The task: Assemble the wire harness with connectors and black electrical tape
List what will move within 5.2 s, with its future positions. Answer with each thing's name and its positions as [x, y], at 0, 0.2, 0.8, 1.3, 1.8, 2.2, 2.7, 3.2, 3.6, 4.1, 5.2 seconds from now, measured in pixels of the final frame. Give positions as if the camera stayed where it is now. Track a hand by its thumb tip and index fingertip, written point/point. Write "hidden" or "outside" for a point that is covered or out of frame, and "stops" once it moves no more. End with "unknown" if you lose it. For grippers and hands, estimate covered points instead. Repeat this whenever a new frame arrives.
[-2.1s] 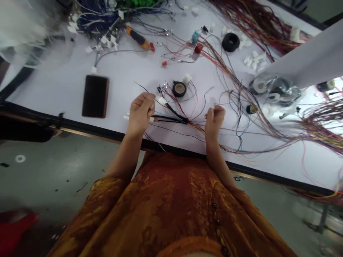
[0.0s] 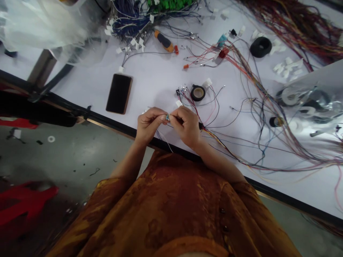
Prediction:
black electrical tape roll: [198, 93] [198, 93] [197, 93] [171, 101] [164, 106] [169, 114] [172, 115] [185, 109] [180, 120] [189, 113] [226, 88]
multicolored wire harness with taped branches: [202, 127] [201, 127] [200, 126] [197, 125] [201, 126] [200, 126] [200, 124] [210, 130] [201, 125] [211, 133] [194, 123]
left hand: [167, 117]/[165, 116] [165, 117]/[165, 117] [147, 100]/[150, 103] [149, 96]/[152, 99] [152, 97]/[155, 98] [146, 94]/[150, 97] [148, 89]/[150, 95] [150, 95]/[156, 97] [168, 96]/[172, 102] [168, 103]/[170, 109] [171, 107]/[165, 110]
right hand: [170, 115]/[173, 123] [171, 117]/[173, 124] [196, 90]/[200, 93] [169, 91]/[170, 92] [159, 116]/[164, 110] [168, 125]/[164, 117] [171, 126]/[169, 115] [188, 102]/[186, 99] [179, 130]/[176, 119] [191, 109]/[192, 100] [218, 89]/[221, 89]

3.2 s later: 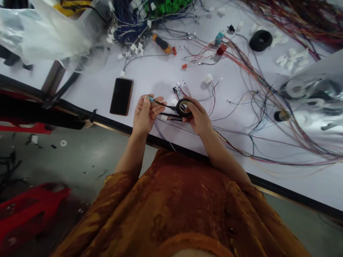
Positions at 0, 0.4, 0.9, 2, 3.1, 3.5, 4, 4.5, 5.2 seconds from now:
black electrical tape roll: [184, 108] [180, 118] [189, 112] [225, 84] [225, 93] stops
multicolored wire harness with taped branches: [210, 127] [202, 123] [212, 130] [194, 121] [191, 123] [194, 123] [199, 122] stops
orange wire with orange connector: [184, 66] [184, 66] [184, 66] [184, 66] [184, 66] [222, 66] [226, 65] [211, 72] [205, 31]
red connector with wires: [221, 49] [221, 49] [221, 49] [221, 49] [221, 49] [247, 63] [257, 64] [235, 54] [215, 44]
left hand: [149, 95]/[155, 97] [166, 95]/[170, 101] [166, 102]/[169, 108] [170, 106]/[165, 109] [166, 110]/[169, 112] unknown
right hand: [186, 100]/[184, 97] [179, 128]/[175, 118] [190, 107]/[190, 98] [217, 86]/[220, 85] [300, 91]/[291, 95] outside [314, 108]/[309, 107] [298, 78]/[306, 72] [280, 62]/[277, 67]

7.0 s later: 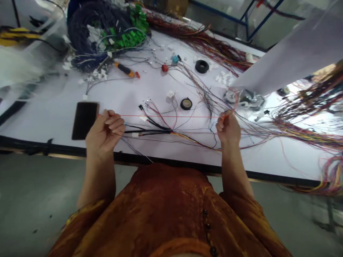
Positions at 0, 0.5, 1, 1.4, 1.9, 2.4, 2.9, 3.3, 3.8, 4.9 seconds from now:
black electrical tape roll: [186, 104] [186, 104] [186, 104] [186, 104] [186, 104] [186, 104] [186, 104] [186, 104] [128, 117] [121, 112]
multicolored wire harness with taped branches: [170, 131] [170, 131] [170, 131] [159, 132] [166, 132] [170, 133] [171, 132] [170, 130] [164, 131] [168, 131]
orange wire with orange connector: [110, 115] [137, 136] [135, 129] [133, 127] [132, 126] [138, 127] [137, 127] [120, 121] [120, 117] [117, 116]
left hand: [104, 109]/[109, 114] [132, 134]/[138, 135] [128, 124]/[129, 131] [120, 119]/[127, 126] [120, 115]/[125, 126] [129, 121]/[128, 129] [128, 119]/[131, 124] [108, 117]/[111, 118] [106, 115]/[112, 117] [106, 112]/[111, 115]
right hand: [228, 108]/[225, 116] [216, 115]/[218, 114] [164, 96]/[164, 98] [130, 116]/[128, 117] [131, 126]/[132, 129] [133, 125]/[139, 131] [131, 126]/[134, 131] [191, 103]/[193, 102] [118, 108]/[125, 111] [131, 128]/[131, 122]

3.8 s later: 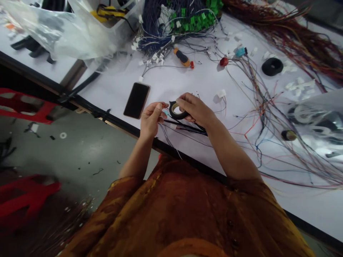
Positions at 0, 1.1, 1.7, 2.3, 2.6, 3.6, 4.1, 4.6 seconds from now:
black electrical tape roll: [178, 109] [175, 103] [187, 114] [194, 118] [193, 110] [199, 113] [197, 120] [198, 117]
multicolored wire harness with taped branches: [204, 132] [209, 134] [211, 136] [214, 137] [216, 137] [217, 137] [217, 139] [212, 134]
orange wire with orange connector: [164, 106] [165, 105] [162, 105] [158, 105] [166, 109] [162, 101] [171, 93] [158, 98]
left hand: [162, 103]/[164, 106] [164, 100]/[165, 104] [178, 109]/[178, 111] [175, 105]/[177, 111] [183, 109]/[180, 115] [191, 119]/[190, 119] [198, 121]/[192, 122] [182, 109]/[181, 110]
right hand: [174, 99]/[178, 103] [180, 122]/[181, 116] [189, 114]/[187, 108] [190, 118]/[189, 111] [199, 107]/[199, 105] [201, 108]/[201, 103] [192, 122]/[192, 115] [195, 117]/[190, 122]

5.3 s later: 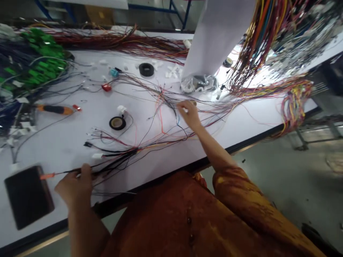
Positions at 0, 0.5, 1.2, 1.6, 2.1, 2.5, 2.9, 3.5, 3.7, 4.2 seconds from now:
orange wire with orange connector: [47, 176] [70, 169] stops
left hand: [91, 163]/[93, 175] [132, 147]/[128, 143] [143, 149]/[139, 148] [143, 149]/[139, 147] [142, 149]/[138, 146] [142, 149]/[137, 147] [141, 149]/[136, 147] [142, 150]/[140, 146] [176, 143]/[178, 135] [182, 140]/[184, 137]
right hand: [176, 107]/[176, 110] [178, 130]/[178, 131] [183, 138]/[181, 122] [183, 127]/[182, 125] [182, 128]/[184, 124] [188, 137]/[190, 139] [196, 138]/[193, 138] [176, 129]/[178, 131] [175, 131]/[174, 132] [207, 106]/[204, 107]

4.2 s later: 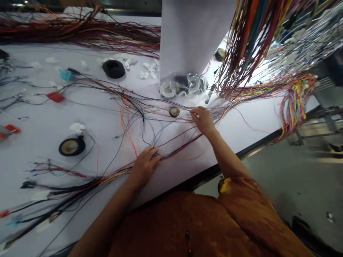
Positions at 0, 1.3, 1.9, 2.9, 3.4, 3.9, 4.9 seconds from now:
thin dark wire: hidden [153, 97] [152, 139] [60, 155] [84, 200] outside outside
left hand: [159, 160]/[162, 155] [160, 159]/[165, 156] [154, 149]/[155, 135] unknown
right hand: [191, 115]/[188, 115] [153, 90]/[154, 94] [171, 131]/[166, 128] [170, 156]/[173, 156] [199, 124]/[200, 131] [77, 211]/[63, 198] outside

